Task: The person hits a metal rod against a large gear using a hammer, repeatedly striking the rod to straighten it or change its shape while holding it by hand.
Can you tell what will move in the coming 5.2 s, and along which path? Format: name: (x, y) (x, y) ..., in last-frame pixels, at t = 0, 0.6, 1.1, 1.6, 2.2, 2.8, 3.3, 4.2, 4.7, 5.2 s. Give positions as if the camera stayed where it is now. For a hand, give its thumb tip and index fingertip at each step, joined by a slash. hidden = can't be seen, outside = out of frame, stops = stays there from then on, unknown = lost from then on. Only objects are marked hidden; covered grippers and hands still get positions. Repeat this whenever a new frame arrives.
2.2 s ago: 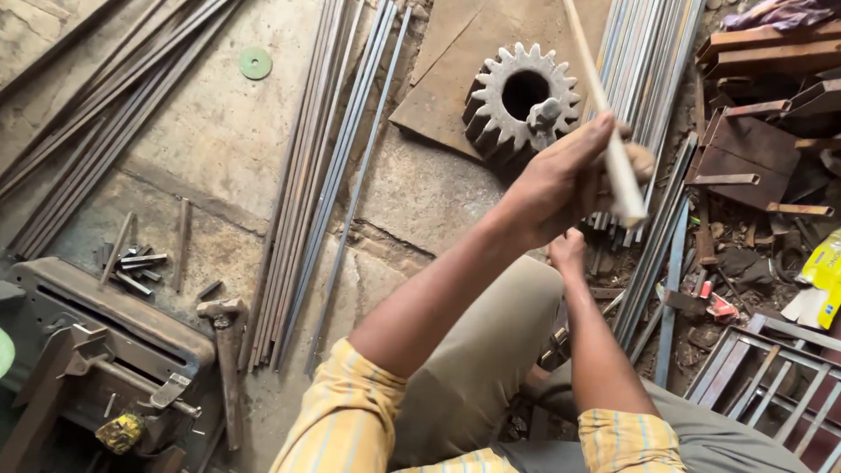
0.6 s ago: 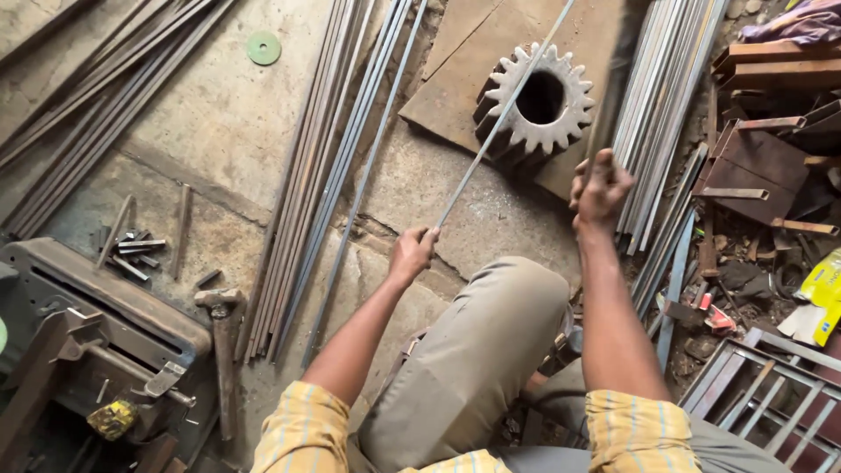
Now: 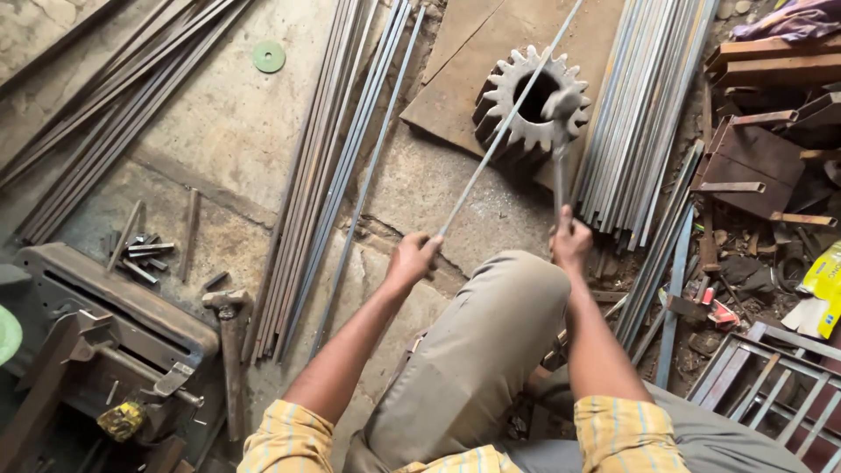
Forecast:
thin square metal rod: (509, 121) (614, 122) (609, 116) (499, 115) (482, 152) (545, 138) (621, 117) (625, 116) (479, 151) (485, 138)
hammer with a steel handle: (562, 151) (560, 135) (564, 199) (591, 150) (569, 108) (554, 171) (559, 125) (556, 125) (573, 155) (614, 80)
left hand: (442, 235)/(441, 250) (609, 116)/(632, 128) (598, 100)/(633, 117) (439, 208)/(440, 225) (416, 260)/(416, 274) (541, 150)/(558, 151) (614, 118)/(652, 116) (628, 101)/(632, 151) (442, 220)/(439, 224) (415, 264)/(410, 260)
right hand: (566, 206)/(552, 231) (568, 220)/(556, 246) (568, 218)/(555, 245) (594, 214)/(572, 238) (570, 172)/(555, 196) (559, 219)/(549, 244) (563, 218)/(549, 239) (562, 219)/(552, 237) (575, 211)/(555, 237) (587, 160)/(570, 170)

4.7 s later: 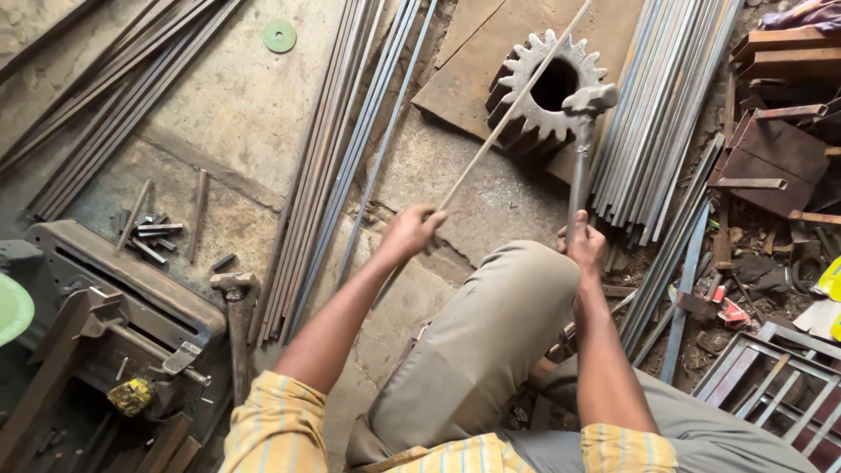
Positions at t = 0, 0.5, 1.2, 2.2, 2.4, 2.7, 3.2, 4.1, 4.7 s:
thin square metal rod: (486, 145) (493, 131) (529, 125) (659, 90) (635, 86) (586, 105) (489, 146) (604, 114) (675, 101)
hammer with a steel handle: (582, 151) (628, 75) (560, 160) (565, 128) (565, 120) (566, 116) (631, 82) (566, 132) (569, 138)
left hand: (446, 215)/(444, 218) (418, 258)/(413, 254) (524, 170)/(531, 181) (656, 85)/(660, 142) (632, 92)/(644, 143) (582, 125)/(594, 158) (455, 223)/(450, 240) (598, 171)/(630, 138) (674, 120)/(699, 156)
right hand: (582, 209)/(561, 234) (597, 157)/(579, 167) (563, 217)/(555, 244) (548, 227)/(554, 230) (556, 220)/(558, 236) (574, 214)/(559, 237) (609, 174)/(584, 185) (561, 212)/(557, 229) (562, 210)/(571, 212)

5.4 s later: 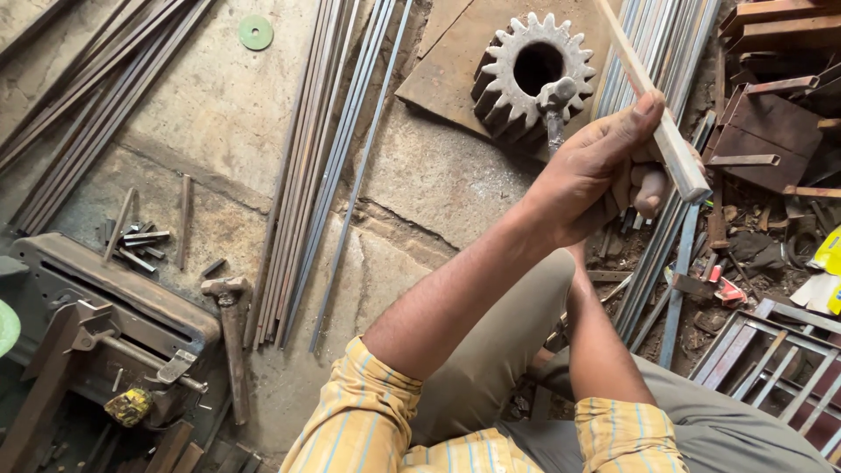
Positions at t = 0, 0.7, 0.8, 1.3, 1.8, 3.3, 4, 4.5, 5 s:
thin square metal rod: (641, 81) (481, 138) (480, 138) (486, 134) (630, 74) (510, 121) (510, 84) (480, 72) outside
hammer with a steel handle: (555, 125) (610, 85) (623, 66) (581, 101) (570, 91) (570, 150) (647, 39) (545, 124) (562, 141)
left hand: (640, 101)/(674, 148) (456, 193)/(460, 213) (453, 196)/(458, 215) (461, 192)/(467, 212) (610, 73)/(656, 65) (500, 157)/(498, 176) (432, 219)/(429, 225) (423, 208)/(419, 215) outside
right hand: (556, 199)/(554, 218) (597, 175)/(574, 195) (602, 160)/(577, 173) (576, 166)/(560, 193) (566, 196)/(555, 225) (567, 198)/(559, 227) (611, 146)/(588, 164) (550, 170)/(546, 189) (567, 182)/(557, 214)

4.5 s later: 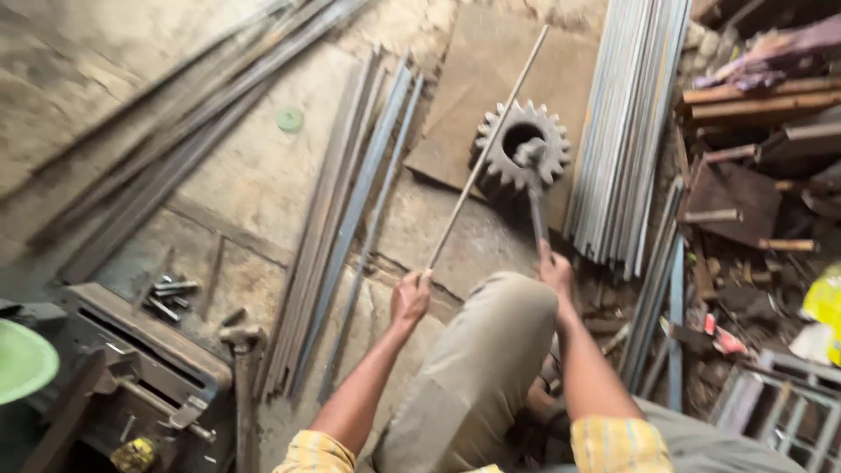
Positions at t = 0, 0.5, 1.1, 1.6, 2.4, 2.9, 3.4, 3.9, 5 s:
thin square metal rod: (482, 160) outside (488, 202) (459, 236) (555, 189) (603, 170) (587, 174) (582, 172) (478, 205)
hammer with a steel handle: (537, 204) (552, 218) (674, 148) (571, 150) (570, 198) (567, 205) (567, 206) (565, 207) (613, 160)
left hand: (430, 269)/(425, 276) (474, 70)/(514, 79) (423, 297)/(418, 293) (373, 347)/(366, 339) (547, 209)/(568, 200) (614, 204)/(637, 242) (601, 205)/(621, 250) (598, 202)/(621, 250) (399, 316)/(390, 317)
right hand: (542, 242)/(540, 259) (558, 253)/(551, 282) (654, 219)/(624, 241) (573, 178)/(569, 204) (560, 268)/(560, 281) (572, 275)/(561, 278) (574, 269)/(562, 266) (578, 267)/(565, 257) (592, 225)/(577, 242)

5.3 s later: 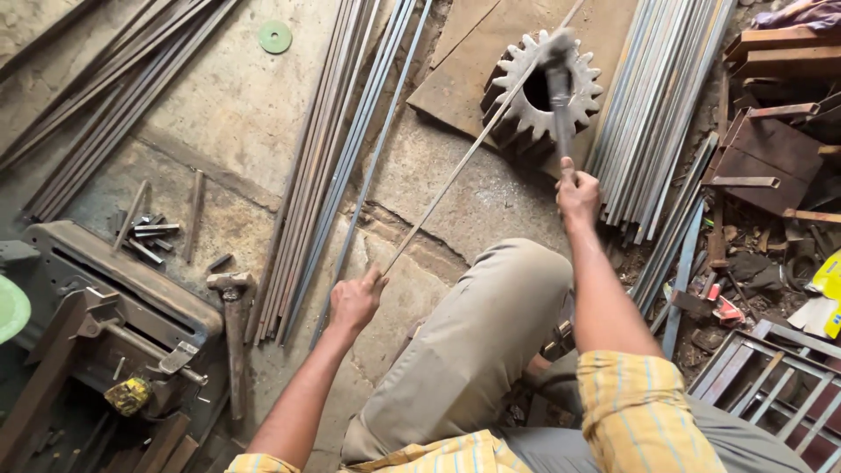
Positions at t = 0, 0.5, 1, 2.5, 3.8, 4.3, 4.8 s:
thin square metal rod: (473, 147) (516, 140) (671, 104) (517, 99) (691, 123) (496, 148) (493, 132)
hammer with a steel handle: (561, 105) (567, 161) (572, 146) (563, 125) (571, 148) (569, 163) (633, 90)
left hand: (385, 279)/(379, 278) (491, 235)/(487, 239) (677, 171)/(717, 182) (446, 213)/(443, 223) (689, 158)/(726, 187) (490, 167)/(484, 165) (419, 240)/(421, 246)
right hand: (567, 159)/(562, 188) (568, 215)/(560, 243) (576, 225)/(561, 226) (572, 167)/(561, 193) (569, 222)/(556, 240) (575, 214)/(562, 242) (611, 181)/(588, 193)

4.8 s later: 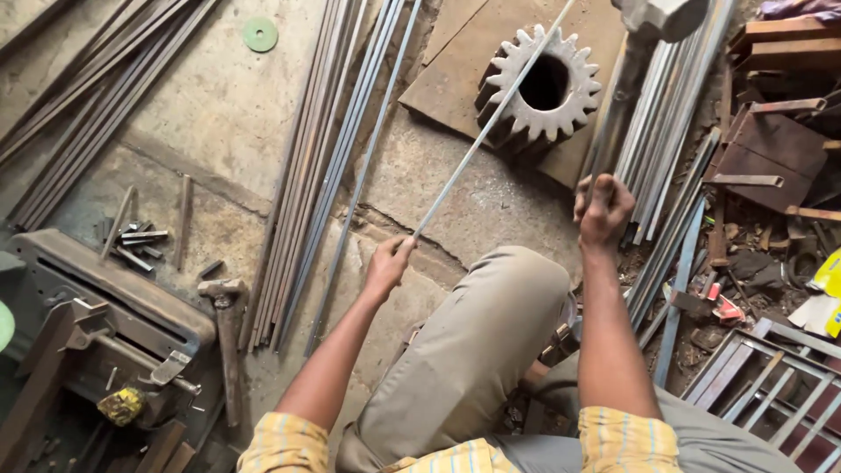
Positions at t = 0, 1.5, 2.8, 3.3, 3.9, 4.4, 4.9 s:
thin square metal rod: (486, 129) (377, 264) (350, 237) (361, 254) (382, 250) (370, 239) (464, 134)
hammer with a steel handle: (628, 85) (718, 66) (778, 71) (545, 138) (562, 156) (666, 70) (558, 161)
left hand: (412, 240)/(415, 246) (324, 330)/(316, 333) (312, 289)/(307, 297) (313, 317)/(303, 323) (342, 300)/(335, 307) (324, 291)/(310, 298) (395, 237)/(384, 219)
right hand: (605, 180)/(583, 191) (669, 125)/(678, 128) (742, 150)/(710, 156) (551, 188)/(558, 183) (565, 202)/(554, 218) (654, 112)/(629, 142) (571, 202)/(555, 223)

